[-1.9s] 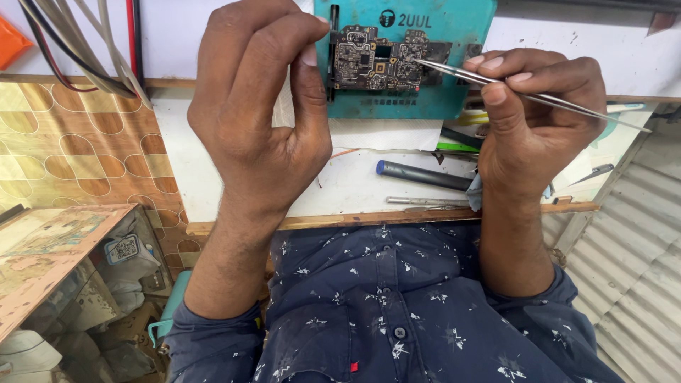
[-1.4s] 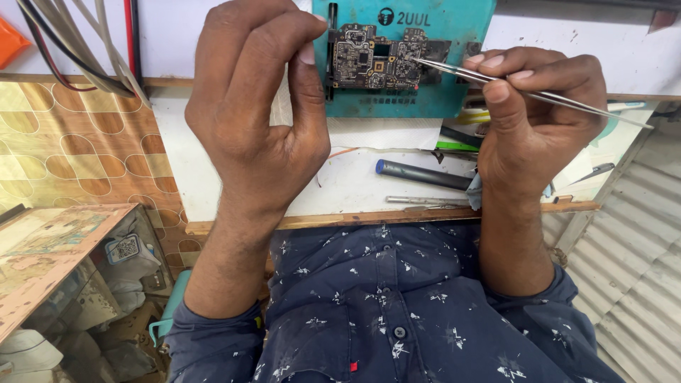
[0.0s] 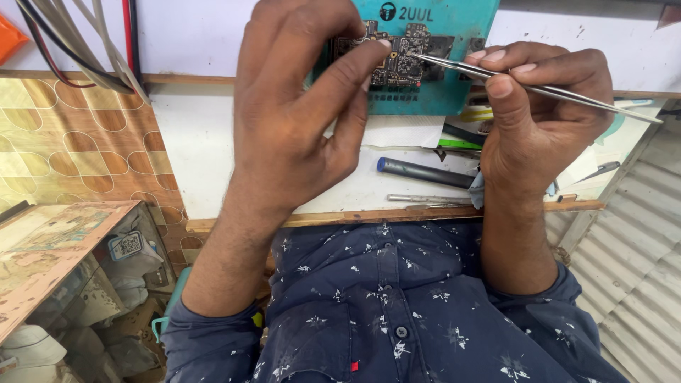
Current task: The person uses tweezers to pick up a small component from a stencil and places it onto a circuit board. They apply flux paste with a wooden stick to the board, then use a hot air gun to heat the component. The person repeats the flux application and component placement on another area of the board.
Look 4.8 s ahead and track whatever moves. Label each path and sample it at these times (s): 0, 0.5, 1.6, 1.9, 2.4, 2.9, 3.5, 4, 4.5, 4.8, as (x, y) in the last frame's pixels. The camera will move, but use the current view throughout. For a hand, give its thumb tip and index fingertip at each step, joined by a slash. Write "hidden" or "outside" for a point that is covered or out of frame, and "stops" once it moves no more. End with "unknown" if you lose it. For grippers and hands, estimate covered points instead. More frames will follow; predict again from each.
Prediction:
left hand: (351, 78)/(378, 49) (368, 89)/(393, 53) (368, 94)/(398, 56) (373, 94)/(399, 59) (374, 96)/(406, 57) (376, 93)/(401, 59) (378, 85)/(401, 54) (376, 90)/(399, 56) stops

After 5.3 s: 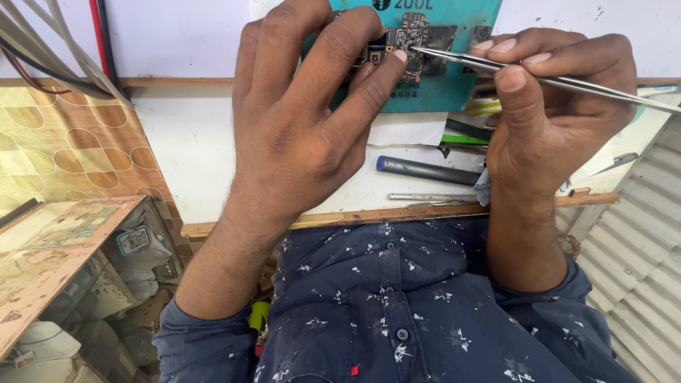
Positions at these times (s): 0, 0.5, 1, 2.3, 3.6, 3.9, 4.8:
metal tweezers: (552, 81) (550, 81) (550, 81) (576, 78) (566, 81) (575, 74) (576, 78)
smartphone: hidden hidden hidden hidden (216, 283) (116, 314) (218, 150)
left hand: (363, 78)/(396, 48) (359, 76)/(393, 53) (361, 76)/(392, 54) (293, 240)/(289, 214) (224, 329)/(218, 269) (119, 357)/(161, 300) (231, 202)/(179, 176)
right hand: (507, 74)/(543, 62) (507, 77)/(542, 64) (508, 79)/(543, 65) (542, 66)/(562, 55) (537, 69)/(563, 56) (543, 63)/(568, 51) (546, 67)/(573, 52)

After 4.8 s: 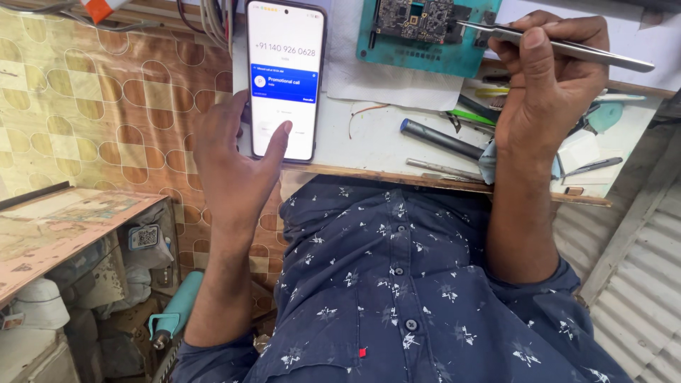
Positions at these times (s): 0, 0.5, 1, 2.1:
metal tweezers: (555, 45) (550, 40) (541, 43) (537, 51)
left hand: (284, 124)/(253, 93) (301, 96)/(288, 70) (431, 76)/(426, 45) (425, 67)/(424, 41)
right hand: (534, 34)/(553, 29) (529, 28)/(543, 26) (510, 33)/(531, 33) (513, 42)/(537, 43)

